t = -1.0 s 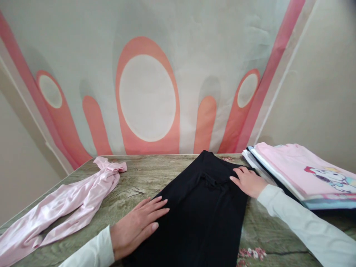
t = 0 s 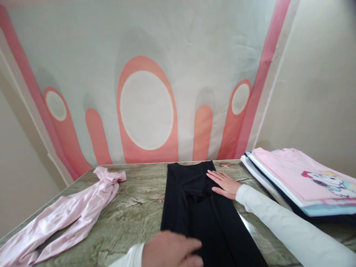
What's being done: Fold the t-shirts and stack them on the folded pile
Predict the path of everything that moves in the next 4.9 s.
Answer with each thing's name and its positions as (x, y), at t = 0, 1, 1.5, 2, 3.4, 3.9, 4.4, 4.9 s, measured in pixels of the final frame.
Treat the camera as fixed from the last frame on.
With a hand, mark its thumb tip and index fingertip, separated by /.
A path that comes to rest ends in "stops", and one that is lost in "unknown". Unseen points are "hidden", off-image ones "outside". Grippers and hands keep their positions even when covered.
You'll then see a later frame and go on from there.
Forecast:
black t-shirt: (205, 215) (201, 212) (201, 211) (204, 217) (204, 224) (203, 224) (205, 227) (206, 229)
right hand: (214, 188)/(208, 174) (213, 165)/(214, 159) (208, 163)/(211, 158) (212, 159)/(212, 157) (203, 172)/(207, 171) (198, 193)/(193, 190) (201, 190)/(197, 189) (203, 188)/(204, 192)

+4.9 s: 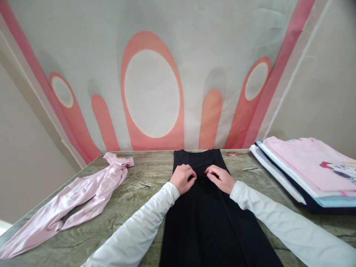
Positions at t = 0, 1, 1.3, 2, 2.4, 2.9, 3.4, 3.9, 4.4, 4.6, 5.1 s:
black t-shirt: (210, 212) (209, 209) (208, 207) (207, 208) (207, 209) (208, 208) (207, 207) stops
left hand: (195, 178)/(196, 178) (194, 182)/(195, 180) (194, 182)/(197, 180) (196, 181)/(199, 181) (196, 183)/(202, 180) (201, 188)/(209, 182) (201, 189)/(208, 182) (191, 173)/(195, 169) (188, 174)/(182, 164) (188, 173)/(182, 163) (177, 164)/(178, 156)
right hand: (209, 175)/(209, 179) (209, 171)/(211, 179) (216, 161)/(212, 159) (213, 161)/(207, 160) (214, 159)/(208, 158) (214, 161)/(204, 160) (200, 160)/(198, 159) (194, 157)/(189, 156) (189, 161)/(184, 155) (194, 167)/(189, 161) (203, 169)/(199, 163)

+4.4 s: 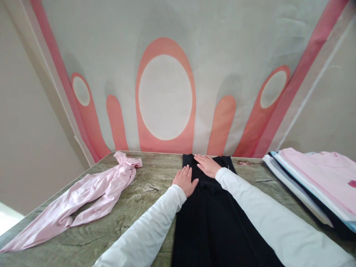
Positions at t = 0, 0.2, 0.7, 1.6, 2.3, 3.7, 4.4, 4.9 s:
black t-shirt: (214, 216) (217, 216) (216, 215) (218, 219) (217, 216) (222, 233) (230, 256) (227, 253)
left hand: (198, 180)/(192, 169) (198, 179)/(192, 168) (186, 167)/(188, 160) (194, 164)/(190, 158) (217, 180)/(216, 170) (200, 192)/(204, 184) (202, 209)/(204, 195) (210, 192)/(204, 177)
right hand: (199, 166)/(194, 159) (204, 173)/(199, 166) (214, 176)/(210, 169) (228, 167)/(224, 162) (234, 165)/(231, 161) (225, 191)/(218, 184) (241, 217)/(231, 200) (229, 212)/(228, 191)

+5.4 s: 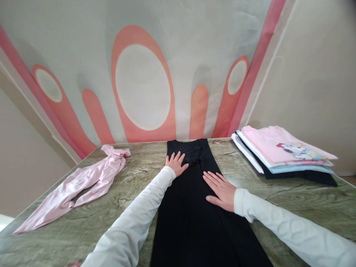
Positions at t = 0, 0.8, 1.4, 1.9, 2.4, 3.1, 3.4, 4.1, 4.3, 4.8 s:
black t-shirt: (197, 203) (198, 203) (197, 188) (196, 186) (196, 181) (197, 167) (196, 166) (195, 166) (195, 166) (196, 172)
left hand: (189, 165)/(185, 155) (173, 153)/(170, 148) (175, 145)/(175, 140) (183, 180)/(184, 169) (186, 183)/(186, 170) (204, 182)/(205, 170) (215, 190)/(216, 177) (217, 201)/(225, 196) (212, 192)/(220, 194) (199, 158)/(200, 158)
right hand: (208, 199)/(203, 178) (209, 154)/(211, 149) (208, 144)/(206, 143) (218, 174)/(215, 163) (222, 183)/(218, 178) (223, 192)/(220, 185) (225, 191)/(219, 186) (222, 188)/(218, 187) (223, 189)/(217, 188) (222, 192)/(216, 189)

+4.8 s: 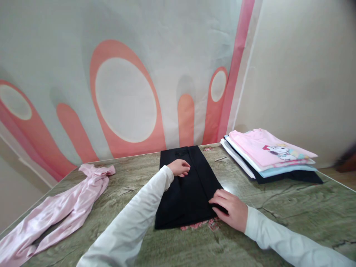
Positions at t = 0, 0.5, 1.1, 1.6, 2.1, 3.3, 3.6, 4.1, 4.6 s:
left hand: (190, 170)/(191, 169) (191, 154)/(188, 150) (195, 160)/(199, 155) (203, 164)/(205, 158) (206, 167)/(206, 159) (216, 179)/(210, 164) (221, 191)/(212, 168) (224, 196)/(216, 176) (178, 174)/(180, 165)
right hand: (217, 207)/(210, 204) (216, 206)/(209, 205) (215, 210)/(208, 206) (214, 166)/(207, 165) (226, 193)/(216, 189) (204, 160)/(199, 158) (198, 153)/(197, 148) (202, 160)/(197, 154) (196, 175)/(190, 166)

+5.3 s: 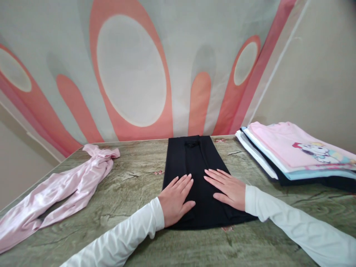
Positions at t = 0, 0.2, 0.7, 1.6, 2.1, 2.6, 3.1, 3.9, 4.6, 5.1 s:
black t-shirt: (200, 182) (201, 184) (201, 183) (203, 199) (204, 193) (204, 195) (205, 193) (205, 193) (200, 184) (200, 185)
left hand: (194, 204)/(196, 182) (192, 210)/(196, 187) (188, 227)/(188, 213) outside (190, 207)/(191, 180) (196, 229)/(194, 192) (169, 192)/(167, 176) unknown
right hand: (214, 196)/(204, 179) (221, 198)/(210, 183) (230, 206)/(224, 202) outside (215, 187)/(209, 170) (219, 204)/(213, 180) (235, 180)/(233, 168) (258, 232)/(253, 229) (203, 148)/(204, 147) (204, 150)/(203, 148)

